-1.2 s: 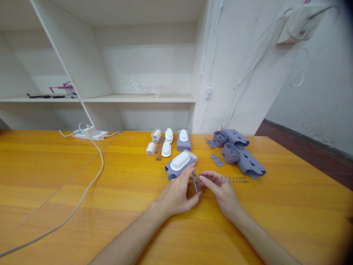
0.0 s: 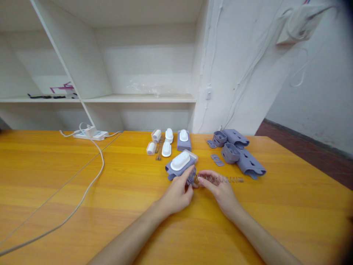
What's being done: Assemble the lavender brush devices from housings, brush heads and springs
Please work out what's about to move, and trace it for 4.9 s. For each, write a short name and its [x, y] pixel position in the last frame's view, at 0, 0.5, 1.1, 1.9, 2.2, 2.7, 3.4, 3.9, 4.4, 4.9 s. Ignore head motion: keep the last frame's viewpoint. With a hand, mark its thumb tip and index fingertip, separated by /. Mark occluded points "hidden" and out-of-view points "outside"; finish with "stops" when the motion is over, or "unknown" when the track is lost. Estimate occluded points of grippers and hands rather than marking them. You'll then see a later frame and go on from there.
flat lavender slotted plate: [192, 177] [194, 179] [193, 179] [192, 179] [192, 179] [194, 178] [193, 177] [193, 185] [193, 182] [195, 180]
long metal coil spring: [221, 179] [221, 179] [221, 180] [220, 186] [221, 187] [219, 183] [218, 184] stops
left hand: [193, 188]/[197, 166] [196, 179]/[200, 174] [198, 179]/[199, 174] [199, 184]/[199, 175] [198, 184]/[198, 174] [195, 181]/[196, 175] [196, 179]/[192, 172] [196, 178]/[192, 172] stops
right hand: [200, 178]/[199, 175] [200, 177]/[200, 175] [200, 178]/[199, 175] [198, 182]/[197, 176] [199, 184]/[196, 176] [195, 184]/[196, 176] stops

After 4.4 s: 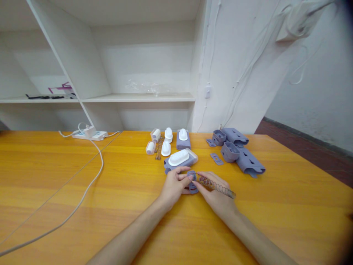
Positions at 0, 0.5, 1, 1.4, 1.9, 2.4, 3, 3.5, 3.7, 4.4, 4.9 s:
long metal coil spring: [216, 186] [216, 185] [217, 185] [219, 180] [220, 179] [219, 180] [219, 184] [217, 184] [216, 185] [214, 190] [212, 182]
left hand: [196, 176]/[191, 171] [195, 175]/[191, 174] [196, 182]/[191, 171] [197, 177]/[194, 173] [196, 178]/[195, 172] [197, 179]/[194, 172] [195, 180]/[191, 170] [197, 181]/[192, 169] [197, 181]/[193, 169] [199, 185]/[192, 170] [199, 186]/[193, 168]

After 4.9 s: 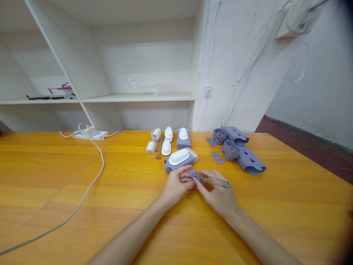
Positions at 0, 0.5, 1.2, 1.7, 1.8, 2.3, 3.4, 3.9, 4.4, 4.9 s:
flat lavender slotted plate: [193, 176] [195, 183] [193, 178] [194, 182] [195, 182] [194, 184] [193, 187] [193, 181] stops
long metal coil spring: [213, 180] [210, 182] [212, 183] [208, 179] [207, 179] [208, 177] [205, 179] [212, 178] [217, 170] [215, 170]
left hand: [199, 185]/[193, 167] [198, 181]/[195, 170] [198, 179]/[194, 169] [196, 183]/[196, 170] [196, 183]/[196, 171] [197, 183]/[195, 171] [195, 188]/[200, 176] [197, 182]/[194, 169] [203, 195]/[196, 168] [202, 194]/[194, 170]
right hand: [199, 180]/[197, 173] [197, 181]/[196, 173] [198, 180]/[197, 172] [197, 182]/[196, 172] [196, 182]/[196, 173] [196, 183]/[196, 176] [197, 187]/[193, 176] [197, 183]/[195, 175] [201, 175]/[199, 174] [203, 173]/[202, 173]

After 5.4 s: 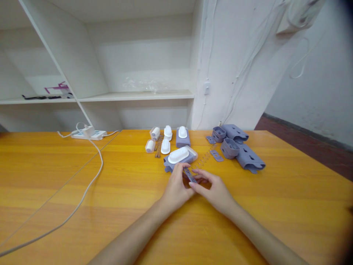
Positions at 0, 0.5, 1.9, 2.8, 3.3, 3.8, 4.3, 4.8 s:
flat lavender slotted plate: [190, 177] [193, 172] [192, 173] [201, 167] [203, 168] [197, 176] [188, 187] [190, 189]
long metal coil spring: [204, 159] [195, 151] [193, 155] [198, 147] [198, 147] [186, 164] [200, 172] [203, 174]
lavender housing with white brush head: [180, 158] [180, 158] [180, 158] [181, 159] [188, 162] [189, 161] stops
left hand: [197, 186]/[191, 168] [185, 175]/[187, 173] [188, 174]/[187, 174] [182, 171]/[175, 153] [192, 176]/[184, 158] [192, 178]/[188, 160] [191, 185]/[194, 177] [193, 187]/[195, 178]
right hand: [192, 183]/[192, 172] [199, 176]/[199, 166] [200, 175]/[197, 172] [208, 166]/[207, 165] [211, 165]/[209, 164] [198, 180]/[198, 172] [220, 161]/[221, 152] [222, 161]/[222, 154]

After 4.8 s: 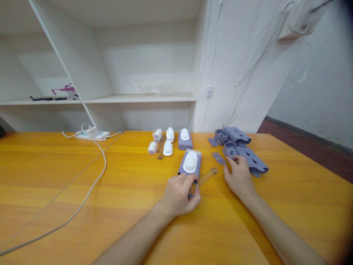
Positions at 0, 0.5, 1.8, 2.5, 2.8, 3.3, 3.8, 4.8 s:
flat lavender slotted plate: [192, 191] [196, 199] [211, 223] [213, 155] [238, 194] [222, 179] [227, 182] [241, 189]
long metal coil spring: [206, 177] [200, 178] [209, 192] [217, 168] [225, 174] [221, 165] [221, 170] [221, 179]
lavender oval end cap: [231, 151] [204, 156] [194, 169] [185, 163] [198, 171] [205, 177] [202, 174] [189, 164]
left hand: [196, 189]/[198, 181] [198, 187]/[200, 186] [197, 180]/[191, 168] [187, 167]/[180, 160] [196, 184]/[191, 168] [202, 190]/[199, 170] [199, 185]/[195, 169] [187, 164]/[186, 161]
right hand: [225, 164]/[225, 157] [209, 184]/[204, 172] [209, 180]/[209, 191] [217, 170]/[218, 160] [213, 165]/[217, 166] [210, 167]/[217, 161] unknown

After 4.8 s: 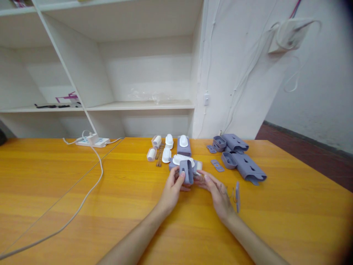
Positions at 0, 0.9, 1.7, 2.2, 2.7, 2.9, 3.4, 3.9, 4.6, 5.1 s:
flat lavender slotted plate: [238, 197] [241, 194] [240, 191] [236, 192] [236, 193] [235, 181] [201, 149] [202, 164] [201, 146] [219, 157]
long metal coil spring: [218, 188] [217, 184] [219, 185] [218, 186] [218, 187] [216, 180] [196, 164] [195, 172] [195, 163] [204, 164]
lavender oval end cap: [186, 172] [190, 176] [191, 179] [193, 182] [194, 184] [192, 184] [189, 181] [191, 179] stops
left hand: [184, 172]/[184, 168] [187, 174]/[194, 175] [193, 183]/[192, 170] [195, 188]/[193, 173] [197, 192]/[192, 173] [198, 193]/[192, 171] [189, 183]/[181, 171] [193, 189]/[188, 173] stops
right hand: [205, 176]/[198, 170] [200, 180]/[199, 176] [199, 180]/[197, 176] [197, 182]/[193, 178] [197, 182]/[193, 179] [198, 182]/[196, 176] [194, 186]/[193, 176] [196, 187]/[196, 174] stops

